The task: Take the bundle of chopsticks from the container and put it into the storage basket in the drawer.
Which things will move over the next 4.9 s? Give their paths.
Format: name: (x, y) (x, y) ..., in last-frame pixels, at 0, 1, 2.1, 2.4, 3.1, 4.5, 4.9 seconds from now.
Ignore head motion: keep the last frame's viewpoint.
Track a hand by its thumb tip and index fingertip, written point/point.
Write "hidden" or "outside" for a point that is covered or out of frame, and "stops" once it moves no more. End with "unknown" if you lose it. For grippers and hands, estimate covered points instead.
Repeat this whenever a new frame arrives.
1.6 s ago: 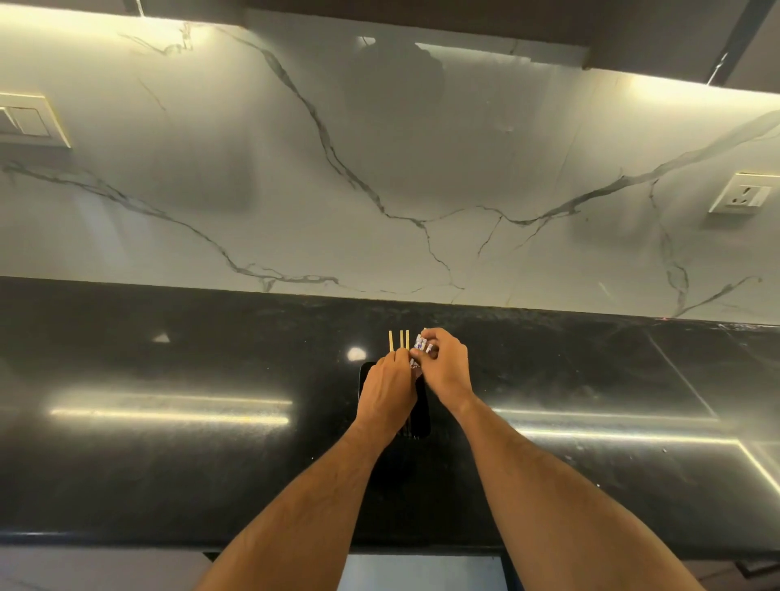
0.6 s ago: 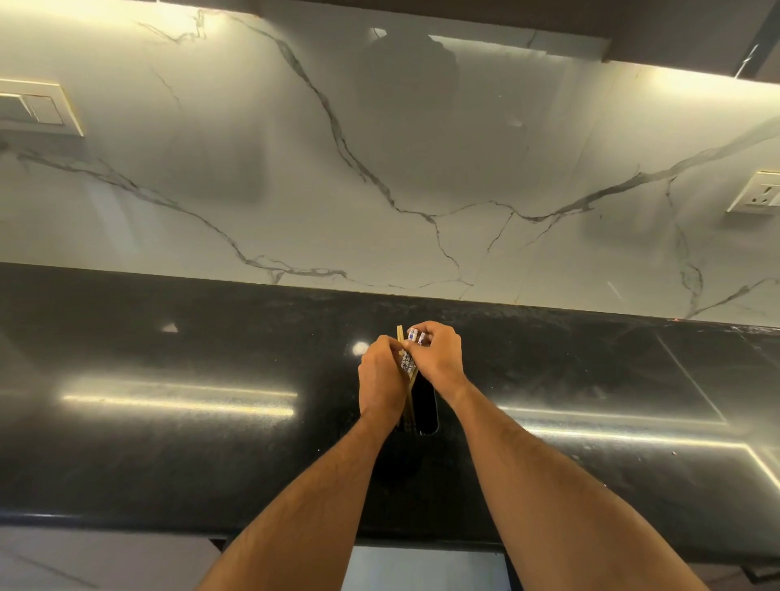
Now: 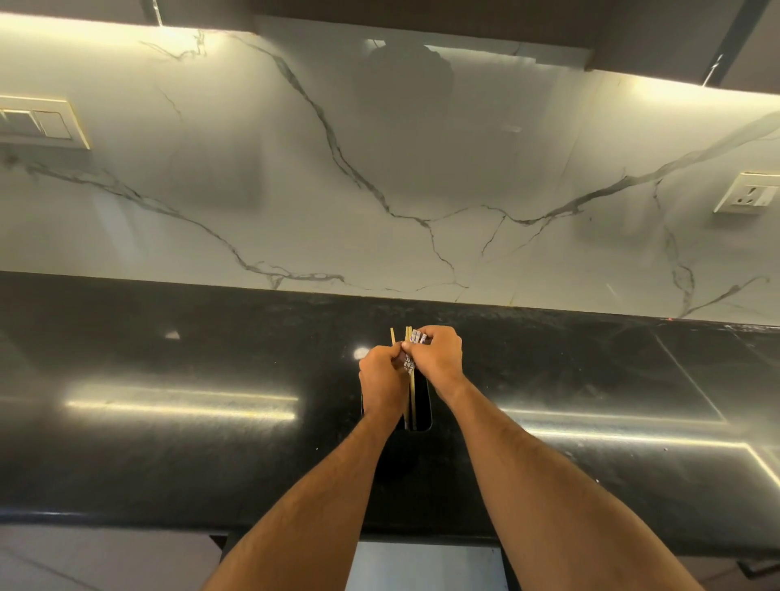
large bundle of wooden chopsticks with blue-patterned ends: (407, 369) (428, 375) (390, 446) (403, 457) (418, 449) (365, 566) outside
left hand: (400, 356)/(410, 360) (430, 349)/(436, 334) (349, 433)/(362, 401) (363, 422)/(367, 400) (404, 418)/(412, 401) (363, 587)/(365, 564) outside
right hand: (405, 343)/(406, 344) (430, 337)/(425, 324) (444, 439)/(455, 433) (444, 456)/(458, 450) (511, 464)/(450, 480) (448, 575)/(442, 557) outside

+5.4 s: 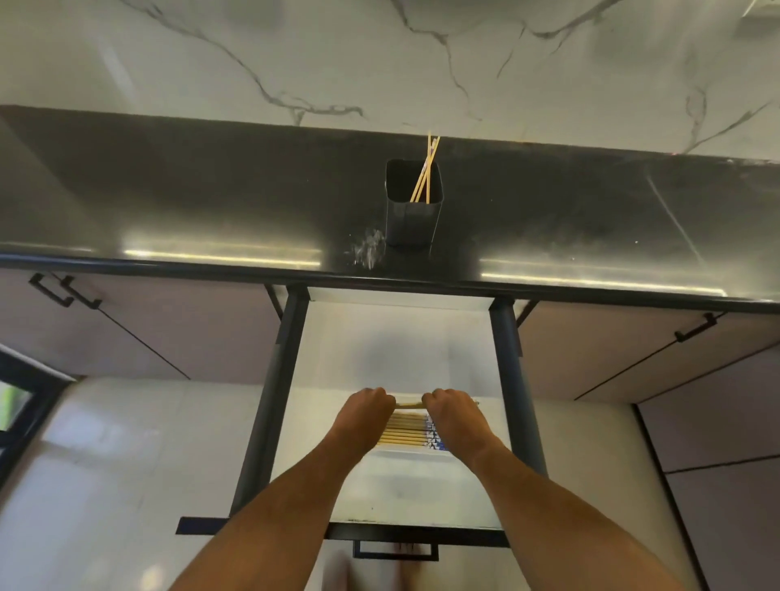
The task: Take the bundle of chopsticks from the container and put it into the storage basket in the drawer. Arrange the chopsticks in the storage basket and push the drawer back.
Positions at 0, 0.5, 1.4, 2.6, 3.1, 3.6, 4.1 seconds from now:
small bundle of wooden chopsticks with blue-patterned ends: (427, 171) (427, 171) (427, 171) (427, 171) (427, 171) (432, 156) (422, 159)
left hand: (377, 409)/(382, 409) (371, 422)/(381, 418) (379, 434)/(382, 408) (419, 234)/(405, 208) (441, 165)/(433, 147) (425, 169)/(426, 174) (419, 165)/(422, 166)
right hand: (434, 414)/(430, 404) (427, 427)/(420, 412) (426, 424)/(421, 413) (441, 242)/(459, 210) (446, 157)/(456, 138) (428, 150)/(436, 145) (423, 137)/(425, 131)

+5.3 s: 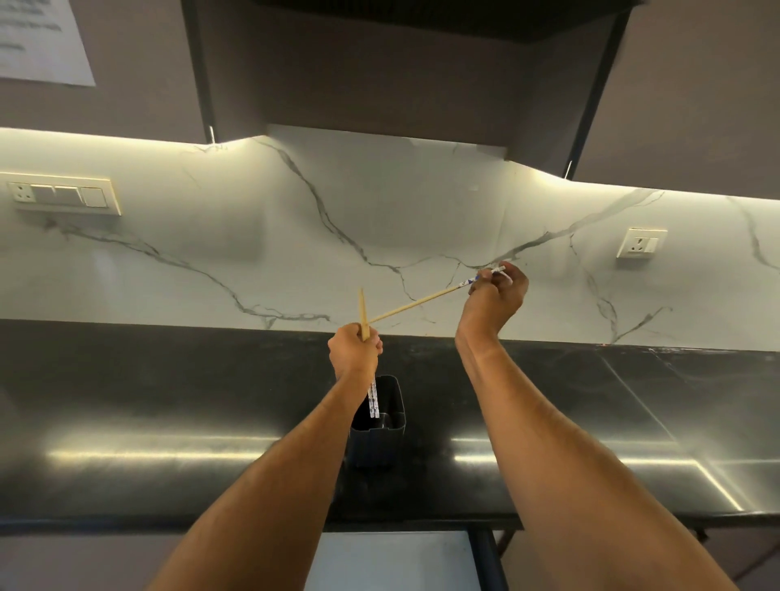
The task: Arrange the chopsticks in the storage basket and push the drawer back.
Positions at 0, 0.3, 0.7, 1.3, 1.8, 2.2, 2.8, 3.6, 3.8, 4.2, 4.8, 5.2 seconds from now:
small bundle of wooden chopsticks with blue-patterned ends: (369, 347) (394, 342) (380, 349) (388, 363) (375, 399) (358, 426) (359, 440) outside outside outside outside outside
left hand: (371, 336)/(374, 336) (384, 333)/(388, 330) (371, 343)/(373, 337) (384, 371)/(380, 365) (358, 422)/(365, 407) (346, 456)/(350, 437) (343, 478)/(351, 451) outside outside outside outside outside
right hand: (485, 284)/(497, 266) (457, 322)/(457, 312) (439, 370)/(438, 370) (416, 391)/(413, 403) (405, 414)/(402, 422) (420, 391)/(413, 424) (376, 472)/(376, 464) outside outside outside outside outside

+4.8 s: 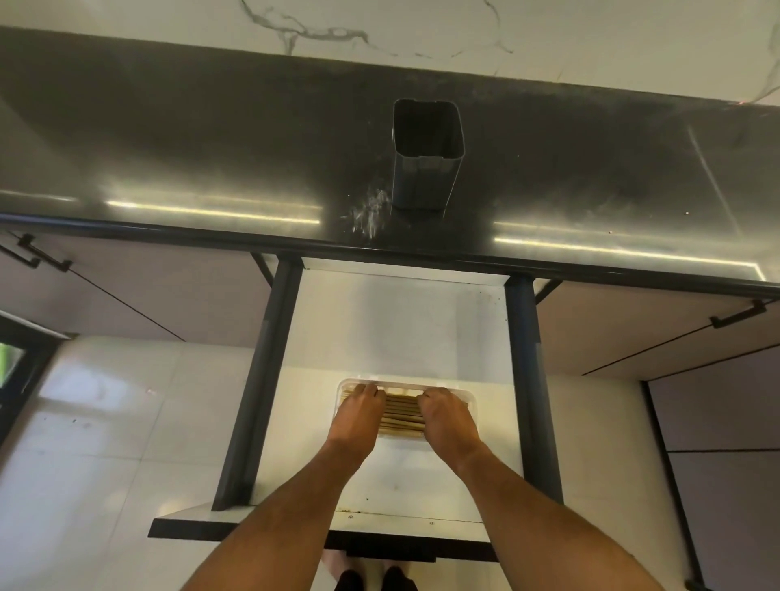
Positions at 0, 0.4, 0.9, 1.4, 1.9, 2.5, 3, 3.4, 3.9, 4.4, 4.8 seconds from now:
kitchen drawer with white interior and black handle: (395, 396) (395, 396) (395, 396) (395, 396) (395, 396) (395, 396) (395, 396) (395, 396) (400, 394) (401, 356) (400, 315)
left hand: (376, 417)/(383, 392) (380, 416)/(382, 388) (348, 381)/(353, 388) (342, 387)/(350, 395) (346, 394)/(334, 382) (373, 445)/(356, 404) (382, 571)/(363, 518) outside/(367, 584) (374, 583)/(378, 538) (373, 527)/(378, 481) (385, 420)/(388, 388)
right hand: (428, 413)/(420, 402) (425, 413)/(417, 400) (472, 387)/(467, 400) (473, 392)/(466, 407) (464, 393)/(476, 398) (433, 441)/(455, 400) (436, 564)/(462, 511) outside (404, 584)/(403, 552) (404, 500)/(402, 462) (408, 399)/(405, 382)

